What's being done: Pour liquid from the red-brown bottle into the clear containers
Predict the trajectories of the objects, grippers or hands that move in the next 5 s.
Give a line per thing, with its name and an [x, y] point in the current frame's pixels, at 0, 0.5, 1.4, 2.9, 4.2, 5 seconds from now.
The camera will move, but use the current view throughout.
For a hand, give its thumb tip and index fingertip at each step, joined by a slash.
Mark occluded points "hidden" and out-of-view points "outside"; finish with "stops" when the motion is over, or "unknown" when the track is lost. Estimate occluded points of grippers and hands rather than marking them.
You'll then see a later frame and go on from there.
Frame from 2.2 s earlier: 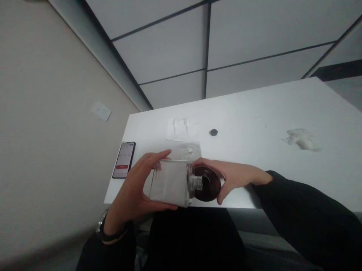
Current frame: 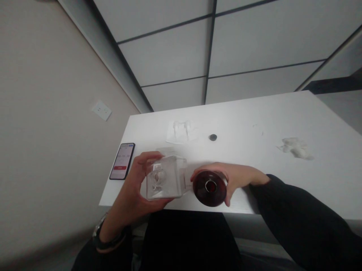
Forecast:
clear square bottle: [165, 178] [168, 187] [174, 181] [173, 180] [175, 179] [177, 179]
left hand: [170, 191]/[160, 157] [168, 201]/[161, 167] [177, 195]/[177, 160] [181, 195]/[187, 160] [183, 194]/[189, 171] [180, 191]/[188, 171]
right hand: [230, 216]/[191, 181] [220, 208]/[189, 174] [217, 208]/[186, 168] stops

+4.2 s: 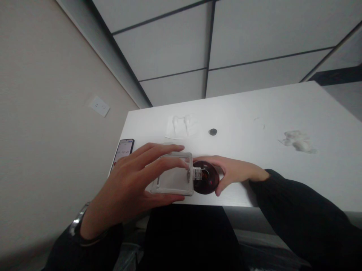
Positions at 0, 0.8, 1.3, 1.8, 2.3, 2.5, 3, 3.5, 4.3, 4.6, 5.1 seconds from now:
clear square bottle: [172, 174] [173, 174] [175, 173] [176, 173] [178, 172] [179, 173] [182, 174] [184, 174] [188, 174] [190, 174] [196, 175]
red-brown bottle: [206, 177] [207, 177] [207, 177] [207, 177] [207, 177] [208, 177] [209, 177] [210, 177] [212, 177] [213, 177] [215, 178]
left hand: [180, 189]/[186, 166] [178, 186]/[185, 166] [181, 188]/[187, 165] [182, 191]/[191, 168] [184, 192]/[192, 170] [184, 190]/[194, 171] [190, 194]/[199, 173] [189, 190]/[199, 173] [197, 191]/[203, 174] [204, 194]/[209, 175] [204, 198]/[216, 177]

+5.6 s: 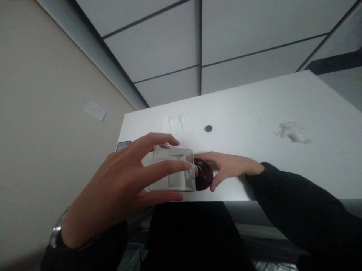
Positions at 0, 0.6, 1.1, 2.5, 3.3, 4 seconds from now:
clear square bottle: [173, 169] [156, 177] [159, 175] [189, 173] [199, 175] [200, 171]
left hand: [182, 187]/[188, 168] [151, 214]/[131, 158] [173, 199]/[150, 150] [208, 202]/[209, 136] [219, 192]/[224, 136] [218, 191]/[228, 137]

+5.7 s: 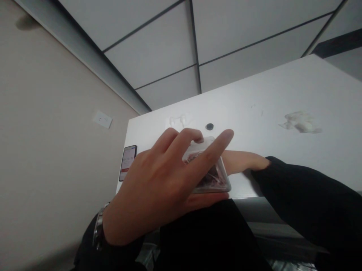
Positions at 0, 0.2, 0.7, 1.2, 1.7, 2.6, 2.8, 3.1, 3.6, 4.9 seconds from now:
clear square bottle: [206, 167] [207, 166] [206, 167] [174, 169] [150, 150] [187, 148] [185, 150] stops
red-brown bottle: hidden hidden hidden [204, 172] [200, 173] [221, 157] [220, 151] [217, 143] [214, 146] [214, 146]
left hand: [215, 181]/[231, 135] [215, 178]/[232, 135] [214, 180]/[228, 134] [184, 195]/[169, 147] [162, 167]/[144, 135] [184, 160]/[181, 140] [184, 161]/[181, 137] [177, 160]/[161, 124] [163, 179]/[148, 164] [198, 201]/[192, 177]

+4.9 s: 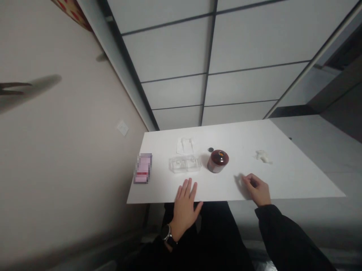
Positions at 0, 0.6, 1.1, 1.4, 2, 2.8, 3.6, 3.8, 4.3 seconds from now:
clear square bottle: [178, 164] [178, 164] [180, 172] [181, 178] [196, 184] stops
red-brown bottle: [218, 161] [218, 161] [220, 160] [221, 170] [212, 181] [213, 178] [214, 176] stops
left hand: [201, 202]/[197, 183] [181, 176]/[170, 161] unknown
right hand: [240, 176]/[245, 185] [240, 176]/[244, 180] [213, 169]/[226, 154] [213, 178]/[225, 163] [215, 190]/[215, 172] [218, 184]/[210, 169] stops

